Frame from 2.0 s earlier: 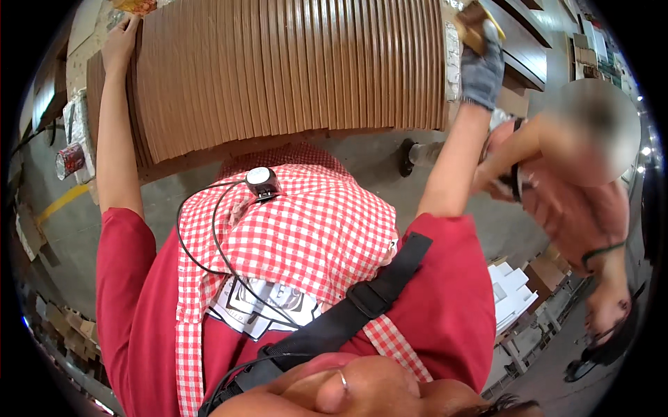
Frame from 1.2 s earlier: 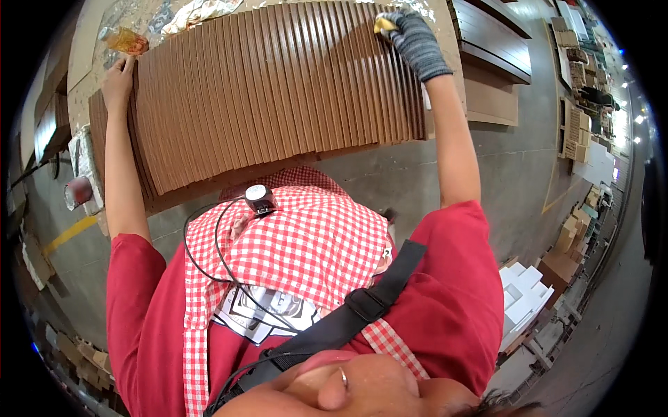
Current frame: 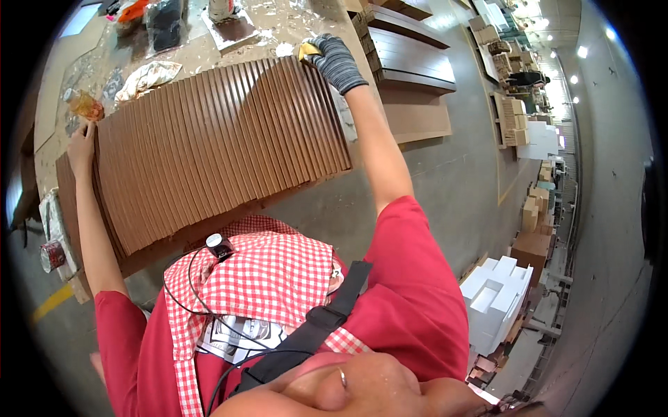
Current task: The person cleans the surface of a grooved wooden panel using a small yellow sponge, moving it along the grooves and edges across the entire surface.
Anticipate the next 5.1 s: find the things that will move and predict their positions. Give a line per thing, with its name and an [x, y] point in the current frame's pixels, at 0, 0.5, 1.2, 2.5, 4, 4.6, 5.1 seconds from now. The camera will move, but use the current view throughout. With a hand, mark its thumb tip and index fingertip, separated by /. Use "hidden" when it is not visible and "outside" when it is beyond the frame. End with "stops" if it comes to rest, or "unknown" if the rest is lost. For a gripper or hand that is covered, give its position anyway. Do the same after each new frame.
small yellow sponge: [308, 50] [309, 65] [329, 163] [290, 51] [319, 126] [286, 47] [298, 99]
left hand: [93, 120]/[89, 123] [94, 119]/[89, 124] [90, 116]/[86, 119] [105, 103]/[99, 110] [103, 103]/[97, 112] [114, 100]/[108, 104] [98, 112]/[93, 114]
right hand: [309, 58]/[311, 44] [309, 69]/[311, 59] [330, 167]/[328, 153] [291, 55]/[297, 42] [318, 139]/[322, 115] [300, 53]/[305, 41] [299, 105]/[300, 94]

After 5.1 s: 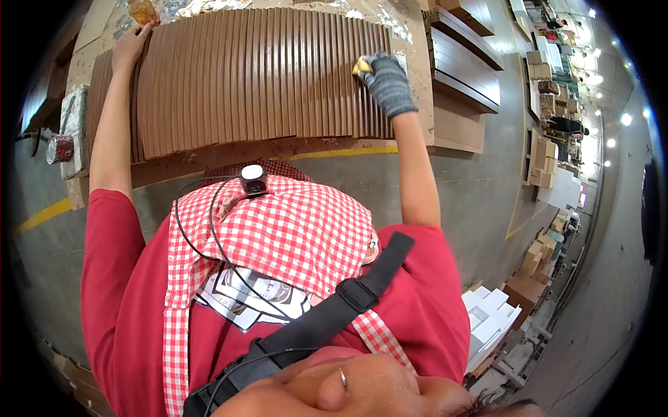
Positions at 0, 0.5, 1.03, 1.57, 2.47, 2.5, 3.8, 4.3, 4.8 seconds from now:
small yellow sponge: [361, 67] [361, 150] [357, 22] [355, 3] [347, 18] [347, 18] [346, 144] [341, 136] [336, 80]
right hand: [361, 72]/[364, 63] [361, 153]/[364, 137] [357, 23]/[359, 15] [351, 6]/[359, 3] [344, 19]/[350, 15] [342, 20]/[349, 16] [347, 150]/[348, 133] [343, 144]/[346, 122] [337, 82]/[335, 69]

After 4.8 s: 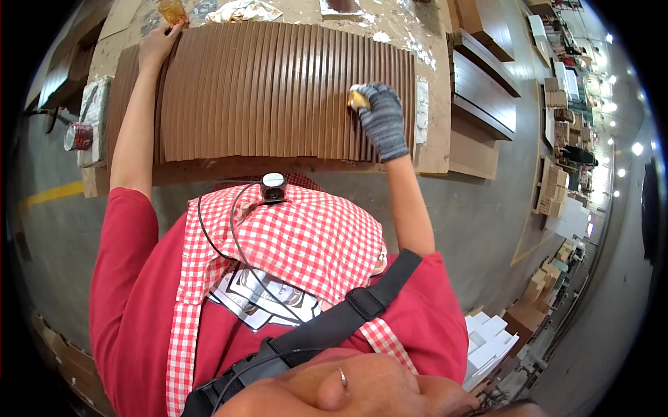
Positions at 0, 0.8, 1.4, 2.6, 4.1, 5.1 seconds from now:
small yellow sponge: [357, 100] [354, 26] [345, 109] [355, 18] [336, 153] [342, 8]
right hand: [358, 103]/[357, 90] [350, 29]/[358, 19] [349, 114]/[348, 104] [350, 20]/[353, 11] [336, 159]/[334, 140] [335, 11]/[341, 1]

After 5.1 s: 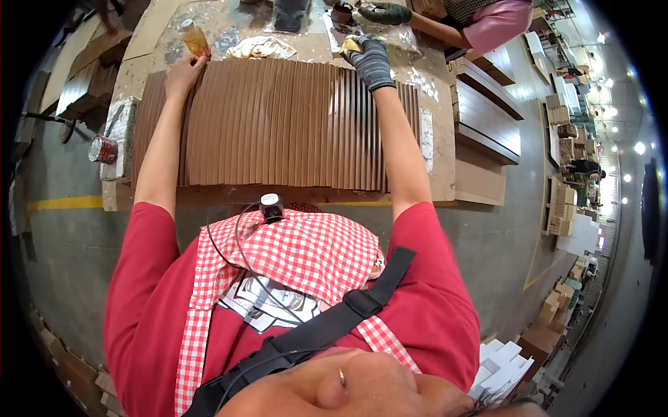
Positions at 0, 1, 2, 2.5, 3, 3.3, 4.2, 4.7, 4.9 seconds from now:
small yellow sponge: [351, 46] [335, 186] [383, 125] [372, 128] [370, 129] [370, 128] [365, 127] [361, 126] [359, 127]
right hand: [345, 50]/[350, 40] [336, 191]/[333, 174] [383, 126]/[389, 118] [373, 129]/[381, 119] [371, 129]/[379, 119] [370, 130]/[378, 120] [363, 128]/[372, 119] stops

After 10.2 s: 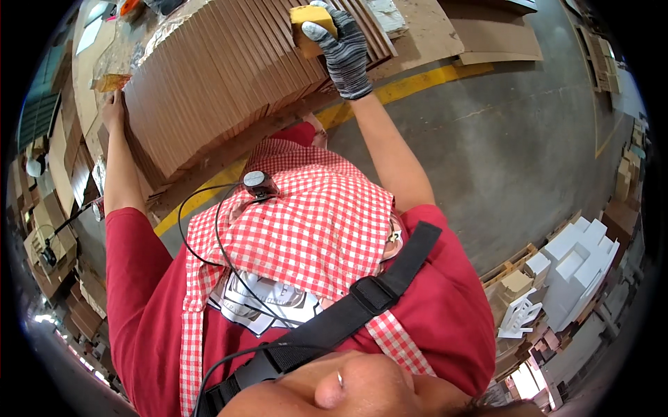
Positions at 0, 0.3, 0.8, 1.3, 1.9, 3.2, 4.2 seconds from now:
small yellow sponge: [311, 26] [309, 27] [308, 26] [309, 26] [312, 27] [301, 40] [310, 47]
left hand: [119, 88]/[116, 93] [117, 88]/[115, 93] [117, 88]/[115, 92] [118, 87]/[115, 92] [118, 87]/[115, 91] [110, 93]/[108, 99] [105, 96]/[103, 103]

